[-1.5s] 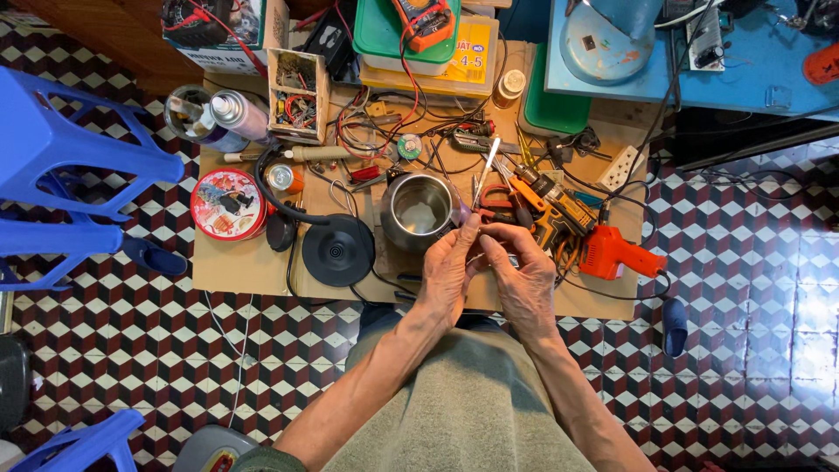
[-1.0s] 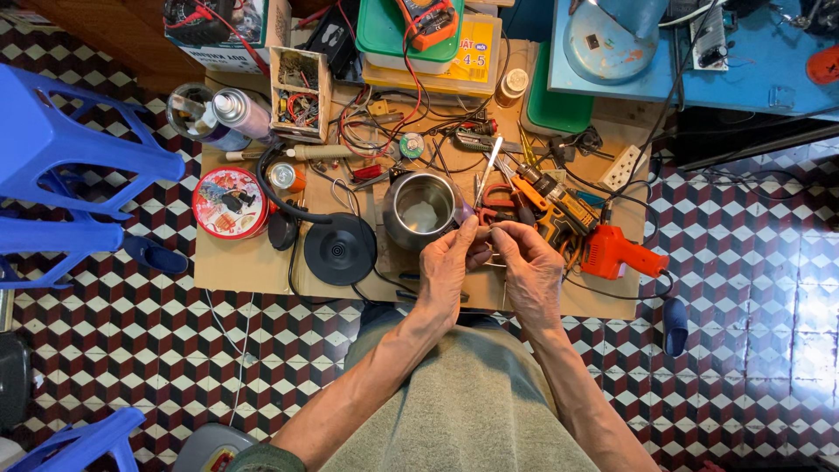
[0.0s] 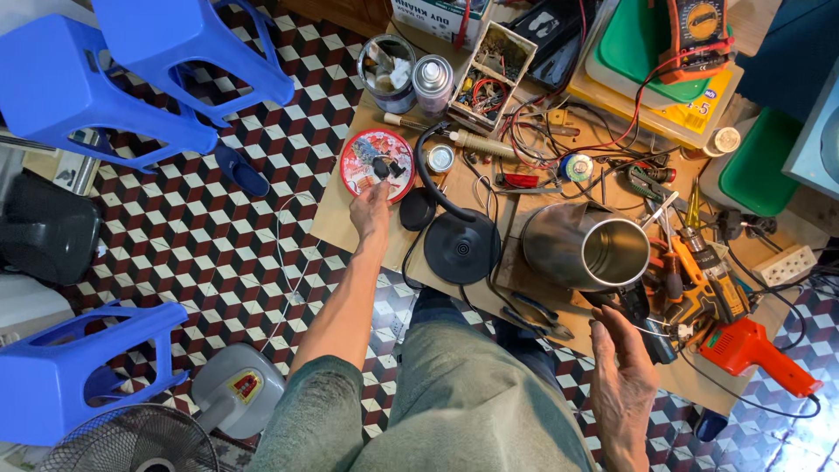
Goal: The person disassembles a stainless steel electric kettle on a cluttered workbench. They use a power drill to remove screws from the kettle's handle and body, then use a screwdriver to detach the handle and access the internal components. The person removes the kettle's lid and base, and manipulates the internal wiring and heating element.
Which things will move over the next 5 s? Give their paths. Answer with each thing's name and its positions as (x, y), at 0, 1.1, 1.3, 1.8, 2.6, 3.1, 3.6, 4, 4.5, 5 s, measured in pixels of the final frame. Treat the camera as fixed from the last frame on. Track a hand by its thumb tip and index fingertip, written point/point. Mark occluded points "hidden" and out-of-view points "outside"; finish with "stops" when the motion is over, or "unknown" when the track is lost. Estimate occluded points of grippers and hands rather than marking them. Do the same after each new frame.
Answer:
stainless steel kettle: (585, 249) (600, 281) (605, 270) (600, 260) (609, 251) (613, 249) (609, 252) (569, 265) stops
left hand: (385, 183)/(385, 185) (619, 272)/(622, 256) (619, 252)/(620, 240) (633, 212)/(611, 227) (648, 210)/(619, 230) (651, 209)/(620, 227) (643, 207)/(606, 226) (601, 210)/(565, 224) (588, 218)/(563, 228) (575, 230)/(555, 241)
right hand: (598, 329)/(604, 311) (634, 299)/(635, 290) (637, 285)/(640, 276) (650, 248)/(648, 246) (662, 251)/(648, 252) (666, 245)/(650, 249) (678, 260)/(656, 243) (733, 297)/(712, 304) (641, 305)/(650, 291) (585, 276)/(585, 274)

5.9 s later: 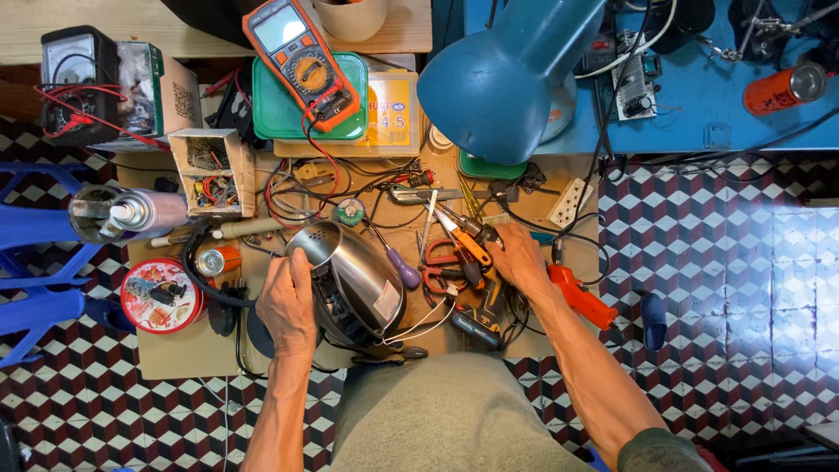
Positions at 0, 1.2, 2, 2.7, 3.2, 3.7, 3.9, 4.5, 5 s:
stainless steel kettle: (349, 282) (351, 273) (354, 288) (351, 312) (326, 372) (219, 439) (205, 412) (169, 382) (158, 379)
left hand: (299, 255)/(306, 267) (301, 253)/(309, 267) (285, 260)/(298, 268) (309, 273)/(312, 281) (308, 349)/(314, 362) (183, 450)/(213, 452) (182, 433)/(206, 437) (174, 394)/(192, 411) (173, 386)/(190, 404)
right hand: (490, 242)/(497, 227) (508, 206)/(511, 207) (558, 283)/(548, 282) (521, 309)/(524, 291) (476, 290)/(474, 275) (329, 276)/(331, 271) (313, 261)/(321, 260) (315, 247)/(326, 243) (308, 225)/(301, 216)

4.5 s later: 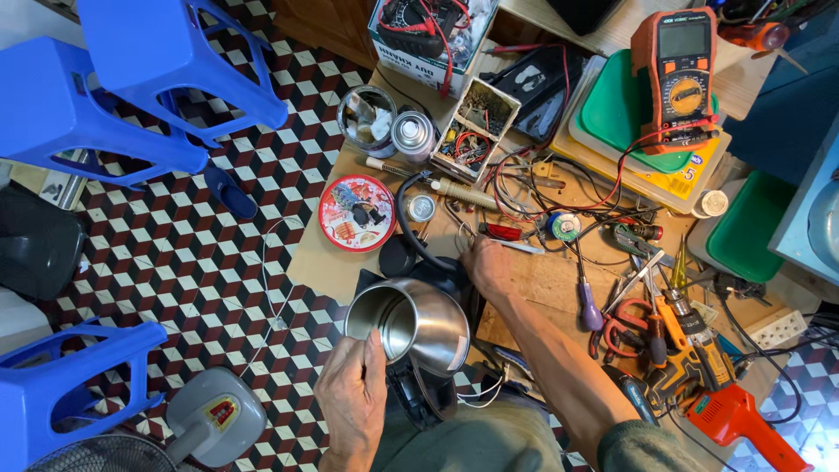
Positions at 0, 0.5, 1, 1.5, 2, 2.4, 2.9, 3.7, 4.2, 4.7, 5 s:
stainless steel kettle: (413, 330) (416, 324) (451, 329) (474, 337) (510, 316) (542, 317) (551, 325) stops
black power cord: (461, 229) (464, 230) (508, 253) (552, 277) (636, 324) (742, 341) (722, 302) (537, 326) (657, 351) (717, 300) (672, 337)
wooden-handled hammer: (458, 191) (458, 191) (461, 193) (483, 218) (510, 276) (623, 339) (650, 326) (644, 252) (796, 417) stops
left hand: (376, 338)/(377, 360) (383, 330)/(383, 353) (420, 313)/(410, 332) (451, 307)/(436, 326) (500, 305)/(479, 325) (533, 334)/(514, 340) (690, 317)/(677, 276) (564, 262)/(564, 262) (833, 362)/(810, 346) outside (836, 246)/(809, 239)
right hand: (468, 248)/(476, 249) (466, 225)/(463, 213) (530, 241)/(535, 235) (595, 244)/(603, 239) (715, 279)/(730, 271) outside (798, 324)/(816, 311) (677, 316)/(674, 298) (596, 371)/(577, 349) (612, 348)/(607, 355) (647, 349)/(636, 367)

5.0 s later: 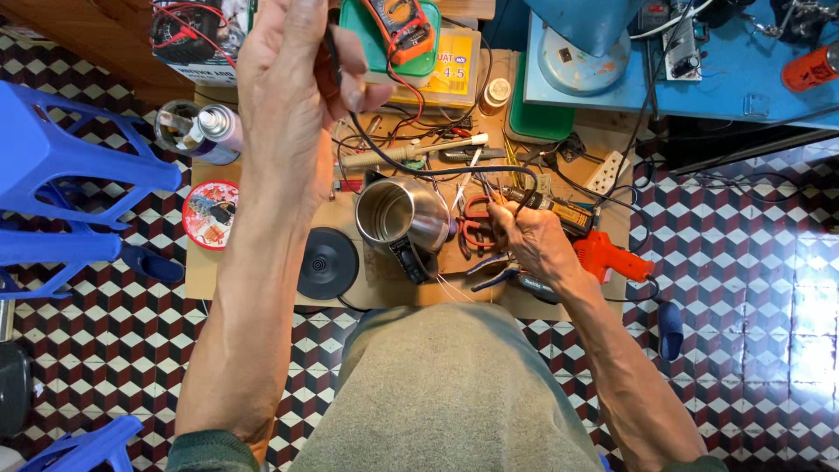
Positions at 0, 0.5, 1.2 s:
black power cord: (439, 170) (483, 151) (339, 298)
left hand: outside/(341, 10) (339, 53)/(356, 64) (281, 129)/(308, 125)
right hand: (493, 211)/(498, 232) (470, 214)/(477, 229) (396, 275)/(421, 282)

